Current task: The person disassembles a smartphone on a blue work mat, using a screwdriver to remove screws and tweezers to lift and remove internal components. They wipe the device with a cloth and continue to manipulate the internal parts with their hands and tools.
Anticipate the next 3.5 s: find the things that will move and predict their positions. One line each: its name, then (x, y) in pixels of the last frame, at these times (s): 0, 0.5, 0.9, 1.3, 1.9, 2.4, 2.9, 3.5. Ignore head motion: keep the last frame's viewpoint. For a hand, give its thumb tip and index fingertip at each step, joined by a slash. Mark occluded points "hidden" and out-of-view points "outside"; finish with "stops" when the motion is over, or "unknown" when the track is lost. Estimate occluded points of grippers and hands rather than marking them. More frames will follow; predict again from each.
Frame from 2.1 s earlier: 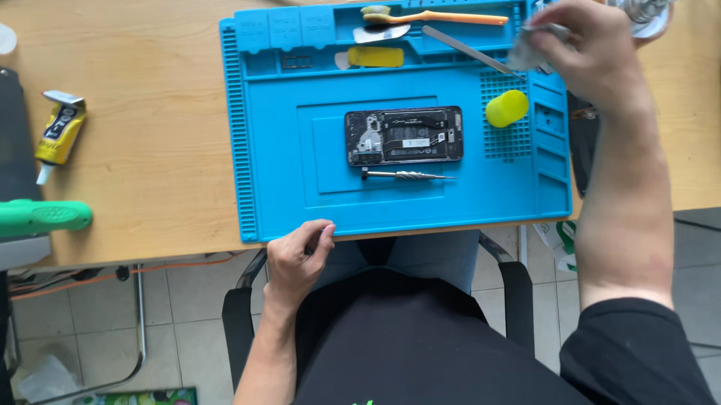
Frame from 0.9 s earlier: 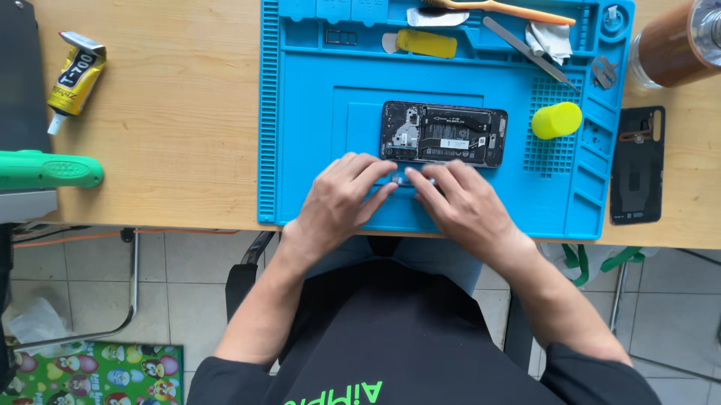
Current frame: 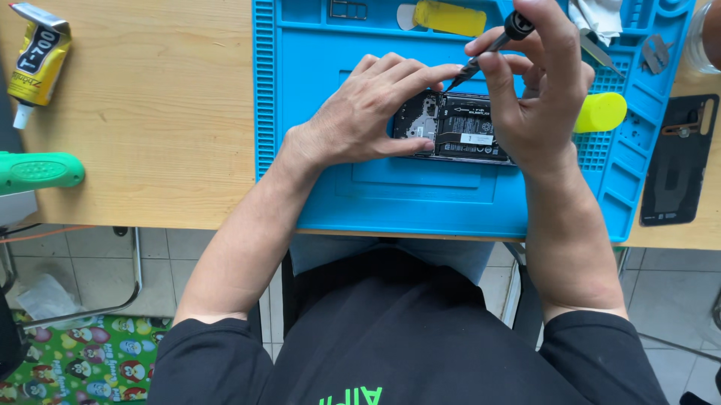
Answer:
left hand: (433, 147)/(454, 69) (434, 146)/(452, 77) (407, 64)/(409, 47) (404, 62)/(408, 49) (407, 69)/(409, 56) stops
right hand: (483, 49)/(516, 9) (462, 71)/(512, 26) (486, 38)/(501, 27) (477, 59)/(479, 11) (492, 70)/outside (489, 34)/(478, 1) (486, 63)/outside (500, 36)/(479, 6)

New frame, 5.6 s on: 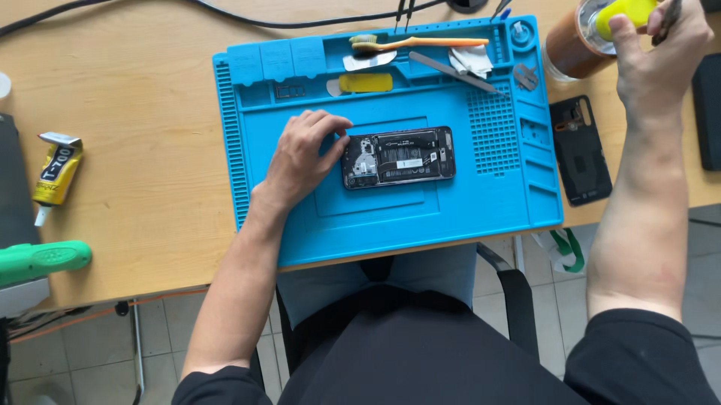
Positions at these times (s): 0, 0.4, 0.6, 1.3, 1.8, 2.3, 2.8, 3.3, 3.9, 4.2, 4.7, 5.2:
precision screwdriver: (669, 18) (634, 122) (613, 182) (614, 192) (611, 192) (619, 196) (575, 144) (400, 144) (381, 140) (366, 143) (345, 157) (355, 138)
opened black smartphone: (398, 158) (398, 158) (398, 158) (398, 158) (398, 158) (398, 158) (401, 175) stops
left hand: (348, 140)/(350, 128) (357, 147)/(371, 131) (355, 140)/(366, 139) (380, 129)/(374, 135) (512, 98)/(534, 98) (421, 148)/(425, 103) (371, 212)/(354, 150) (372, 216)/(348, 152) (374, 216)/(354, 153) (360, 202)/(345, 165) (276, 301)/(267, 274) (343, 257)/(304, 211)

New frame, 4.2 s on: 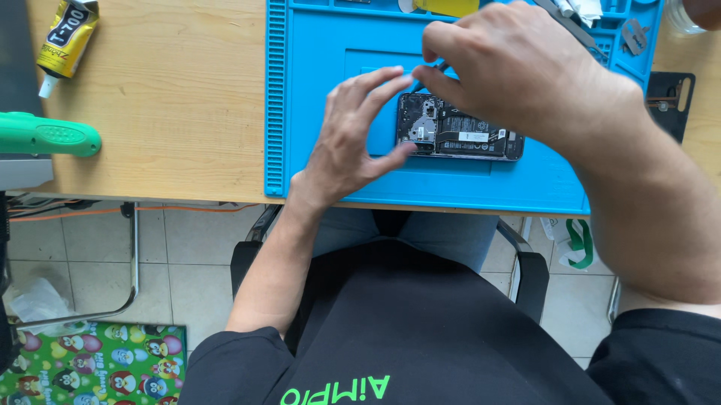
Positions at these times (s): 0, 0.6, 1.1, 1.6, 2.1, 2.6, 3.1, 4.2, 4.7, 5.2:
precision screwdriver: (439, 71) (410, 85) (429, 61) (422, 69) (429, 62) (430, 68) (473, 60) (490, 193) (457, 218) (588, 178)
left hand: (413, 142)/(409, 93) (298, 231)/(295, 201) (376, 201)/(345, 141) (358, 141)/(337, 84) (241, 241)/(217, 274) (360, 154)/(354, 124) (385, 106)/(387, 91) (448, 168)/(453, 170) (452, 175)/(450, 179) (428, 150)/(434, 161)
right hand: (422, 67)/(449, 56) (399, 67)/(395, 49) (424, 79)/(398, 30) (417, 75)/(381, 33) (426, 87)/(391, 22) (427, 62)/(397, 32) (487, 42)/(471, 28) (451, 170)/(461, 157) (460, 170)/(460, 174) (561, 154)/(542, 154)

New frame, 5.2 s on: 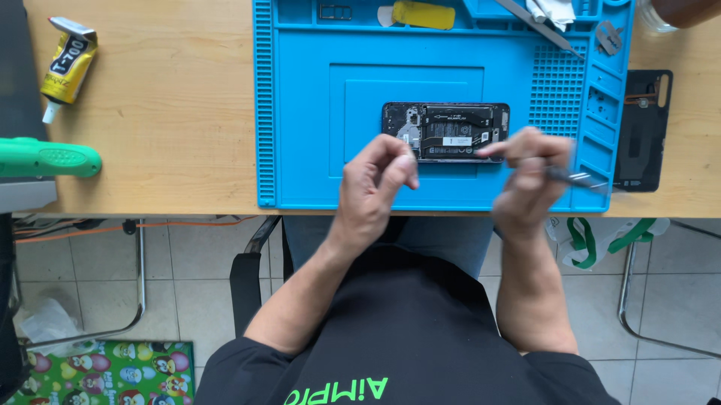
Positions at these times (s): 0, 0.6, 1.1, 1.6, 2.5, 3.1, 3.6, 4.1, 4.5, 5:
precision screwdriver: (566, 177) (637, 257) (668, 293) (713, 152) (418, 94) (406, 93) (397, 99) (401, 88) (402, 95) (408, 102)
left hand: (408, 157)/(415, 167) (426, 127)/(417, 147) (574, 59)/(606, 68) (497, 34)/(507, 27) (399, 183)/(392, 107) (398, 183)/(385, 100) (396, 181)/(383, 100) (396, 181)/(386, 101) (398, 178)/(387, 103) (379, 141)/(385, 114)
right hand: (538, 154)/(521, 155) outside (656, 276)/(645, 286) (712, 171)/outside (426, 85)/(427, 84) (400, 117)/(365, 61) (382, 96)/(362, 58) (411, 109)/(348, 55) (400, 96)/(371, 59) (406, 99)/(380, 82)

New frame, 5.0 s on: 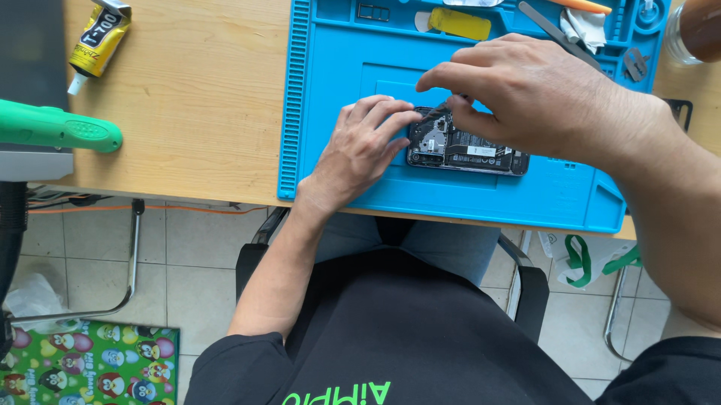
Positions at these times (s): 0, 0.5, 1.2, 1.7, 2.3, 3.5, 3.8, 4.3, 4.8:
precision screwdriver: (448, 106) (491, 110) (453, 124) (444, 121) (443, 118) (445, 121) (443, 119) (482, 96) (633, 142)
left hand: (408, 142)/(418, 116) (416, 123)/(415, 113) (423, 112)/(417, 101) (394, 104)/(393, 97) (376, 106)/(386, 90) (389, 118)/(398, 107) (399, 134)/(403, 122) (408, 130)/(410, 134) (414, 128)/(416, 138)
right hand: (448, 103)/(423, 84) (504, 100)/(480, 80) (461, 112)/(446, 96) (442, 136)/(400, 85) (441, 134)/(403, 82) (446, 120)/(420, 87) (449, 116)/(428, 95) (496, 92)/(480, 68) (674, 141)/(670, 133)

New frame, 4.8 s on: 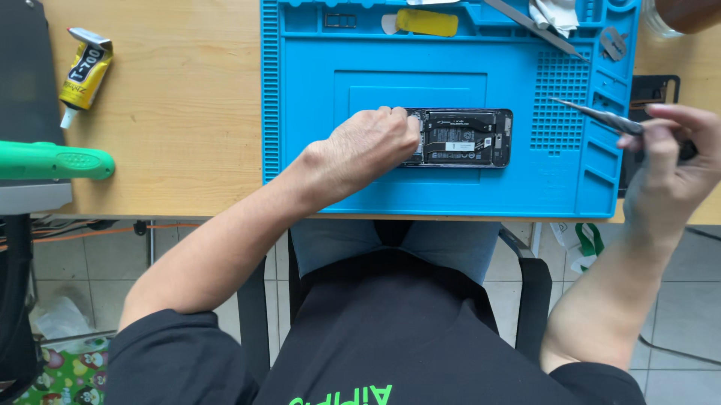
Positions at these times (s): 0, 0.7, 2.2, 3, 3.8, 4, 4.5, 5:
precision screwdriver: (617, 123) outside (540, 122) (413, 123) (411, 115) stops
left hand: (394, 129)/(397, 139) (597, 66)/(610, 68) (402, 173)/(401, 100) (400, 170)/(402, 121) stops
right hand: (659, 118)/(655, 110) outside (575, 119)/(566, 117) (414, 122)/(396, 108) (391, 123)/(362, 91) (389, 138)/(374, 82) (389, 129)/(354, 98) (383, 130)/(361, 90)

